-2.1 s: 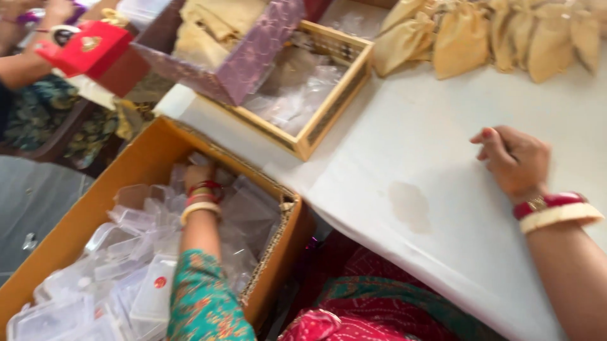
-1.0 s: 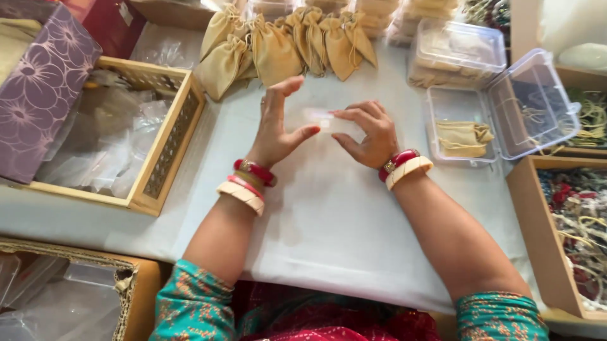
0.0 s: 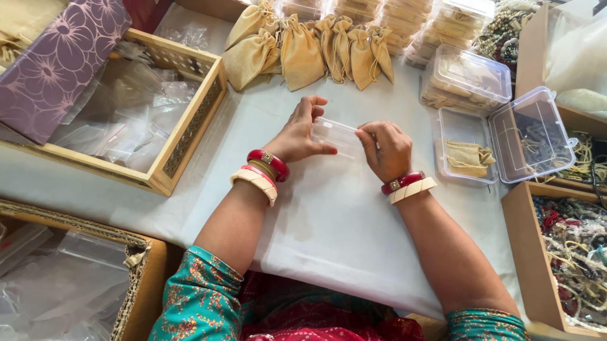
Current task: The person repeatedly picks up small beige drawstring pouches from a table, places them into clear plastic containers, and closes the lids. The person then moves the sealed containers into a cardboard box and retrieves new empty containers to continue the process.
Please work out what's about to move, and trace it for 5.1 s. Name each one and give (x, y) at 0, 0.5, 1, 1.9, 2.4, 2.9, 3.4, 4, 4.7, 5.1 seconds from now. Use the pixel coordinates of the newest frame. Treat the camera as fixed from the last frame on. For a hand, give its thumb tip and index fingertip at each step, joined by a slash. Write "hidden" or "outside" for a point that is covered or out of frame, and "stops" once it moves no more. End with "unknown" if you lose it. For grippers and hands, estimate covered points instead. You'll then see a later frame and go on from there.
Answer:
clear plastic container with red sticker: (337, 140) (351, 138) (358, 166) (349, 148) stops
beige drawstring pouch: (382, 55) (382, 55) (382, 55) (376, 117) (356, 133) (352, 149) (348, 164) (336, 156) (328, 162) (341, 144)
left hand: (336, 152)/(323, 102) (347, 149)/(333, 100) (347, 188)/(355, 142) (344, 127)/(344, 115) (355, 133)/(351, 108) (337, 142)/(351, 128) (337, 166)/(329, 157) (322, 159)/(320, 150) (312, 164)/(317, 153) (327, 146)/(331, 134)
right hand: (356, 131)/(363, 133) (390, 116)/(393, 119) (380, 111)/(379, 114) (395, 127)/(403, 111) (382, 144)/(386, 114) (372, 157)/(369, 141) (359, 167)/(362, 163) (354, 162)/(355, 153) (344, 179)/(348, 164) (357, 156)/(361, 149)

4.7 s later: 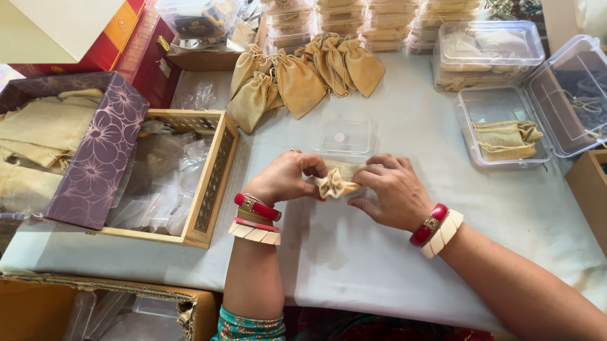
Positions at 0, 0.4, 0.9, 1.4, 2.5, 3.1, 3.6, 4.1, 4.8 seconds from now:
beige drawstring pouch: (337, 184) (342, 164) (343, 172) (346, 175) (349, 176) (353, 180) (350, 181) (342, 180) (333, 177)
left hand: (320, 190)/(323, 177) (328, 171)/(328, 158) (335, 181)/(330, 175) (335, 177)/(327, 161) (341, 181)/(337, 164) (341, 183)/(339, 168) (340, 183)/(338, 169) (335, 180)/(340, 168) (307, 186)/(304, 179)
right hand: (355, 198)/(356, 182) (361, 174)/(363, 165) (360, 181)/(360, 165) (365, 179)/(353, 169) (362, 180)/(358, 160) (390, 186)/(394, 181) (359, 175)/(361, 161) (350, 185)/(345, 179) (367, 194)/(340, 180)

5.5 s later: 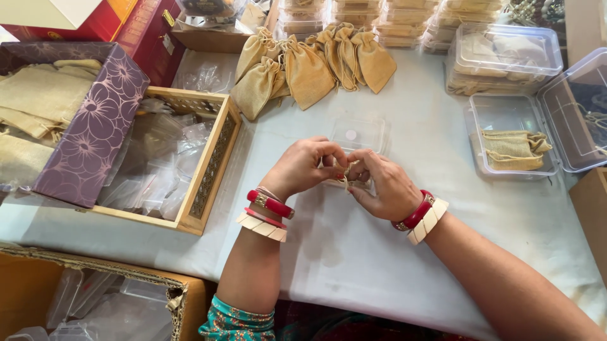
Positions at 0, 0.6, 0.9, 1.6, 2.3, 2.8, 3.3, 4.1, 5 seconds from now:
clear plastic container with red sticker: (357, 154) (357, 154) (357, 154) (357, 154) (337, 169) (335, 171) (332, 174) (342, 173) (338, 176)
beige drawstring pouch: (351, 173) (346, 172) (353, 173) (354, 174) (337, 175) (335, 175) (333, 178) (344, 183) (340, 179)
left hand: (340, 171)/(342, 164) (337, 174)/(338, 160) (337, 174)/(341, 160) (349, 160)/(343, 159) (329, 176)/(304, 156) (317, 174)/(322, 159) (320, 187)/(327, 151) (343, 166)/(317, 121) (321, 185)/(335, 152)
right hand: (352, 188)/(349, 159) (356, 175)/(357, 169) (376, 168)/(375, 159) (386, 159)/(377, 149) (381, 167)/(370, 161) (358, 193)/(350, 181) (348, 205)/(353, 189) (363, 182)/(368, 172) (351, 208)/(350, 193)

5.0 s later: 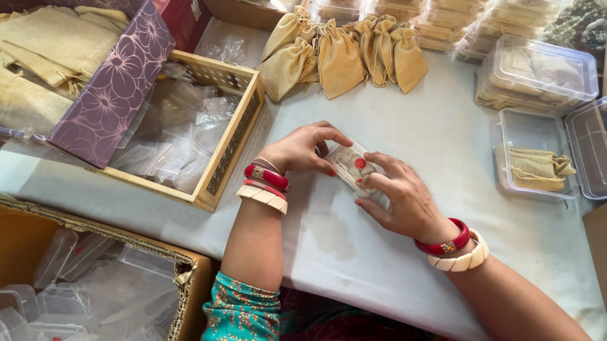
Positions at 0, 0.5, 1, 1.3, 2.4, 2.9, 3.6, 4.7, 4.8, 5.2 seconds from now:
clear plastic container with red sticker: (355, 169) (368, 168) (371, 166) (371, 168) (371, 170) (371, 169) (441, 104) outside outside outside
beige drawstring pouch: (354, 171) (367, 170) (371, 172) (372, 174) (371, 172) (370, 171) (435, 106) outside outside hidden
left hand: (332, 176)/(351, 144) (342, 184)/(366, 146) (348, 169)/(360, 143) (349, 167)/(361, 143) (350, 190)/(363, 148) (347, 189)/(361, 150) (343, 144)/(342, 116) (349, 158)/(350, 137) (349, 157)/(349, 136) (301, 111)/(302, 85)
right hand: (362, 202)/(364, 187) (379, 197)/(383, 171) (385, 192)/(388, 166) (382, 190)/(387, 164) (395, 191)/(394, 179) (383, 194)/(396, 177) (428, 129)/(458, 85) outside outside (340, 199)/(335, 161)

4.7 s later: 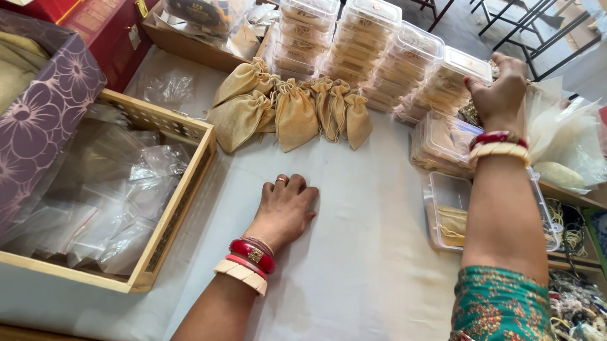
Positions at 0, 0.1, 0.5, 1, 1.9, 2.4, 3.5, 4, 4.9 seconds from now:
clear plastic hinged container: hidden hidden hidden hidden hidden outside (361, 228) (370, 236) (370, 236)
beige drawstring pouch: (295, 117) (295, 117) (295, 117) (295, 117) (295, 117) (295, 117) (295, 117) (295, 117) (386, 157)
left hand: (312, 216)/(313, 193) (312, 215)/(312, 193) (266, 170)/(270, 147) (279, 187)/(284, 170) outside unknown
right hand: (468, 80)/(490, 58) (457, 81)/(472, 66) (304, 263)/(298, 220) (340, 218)/(335, 215) (347, 210)/(341, 204) (347, 215)/(341, 211) (382, 194)/(383, 175) (400, 188)/(398, 171) (399, 204)/(407, 179)

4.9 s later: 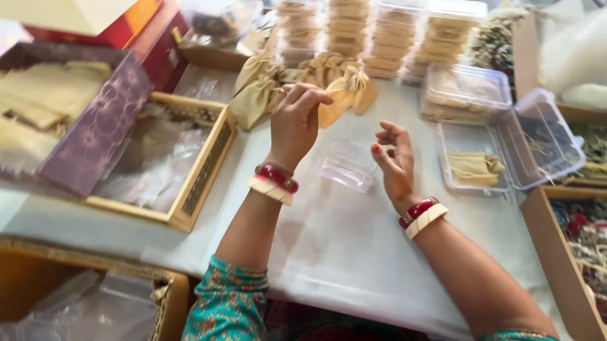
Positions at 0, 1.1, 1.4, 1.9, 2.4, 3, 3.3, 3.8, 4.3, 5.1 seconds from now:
clear plastic hinged container: (347, 166) (347, 166) (347, 166) (347, 166) (347, 166) (342, 187) (346, 183) (352, 171) stops
beige drawstring pouch: (339, 98) (364, 156) (358, 169) (355, 159) (376, 138) (350, 175) (346, 170) (343, 183) (342, 183) (344, 189)
left hand: (317, 103)/(326, 99) (350, 155)/(354, 143) (345, 161)/(351, 159) (355, 152)/(359, 148) (373, 155)/(371, 139) (327, 193)/(342, 137) (321, 212)/(340, 150) (339, 208)/(347, 148) (335, 191)/(340, 170) (332, 182)/(340, 171)
right hand: (374, 146)/(383, 124) (380, 151)/(375, 141) (379, 163)/(366, 160) (380, 160)/(377, 130) (391, 144)/(388, 127) (358, 171)/(357, 162) (357, 168)/(357, 158) (353, 182)/(353, 168) (353, 186)/(351, 169) (353, 186)/(350, 173)

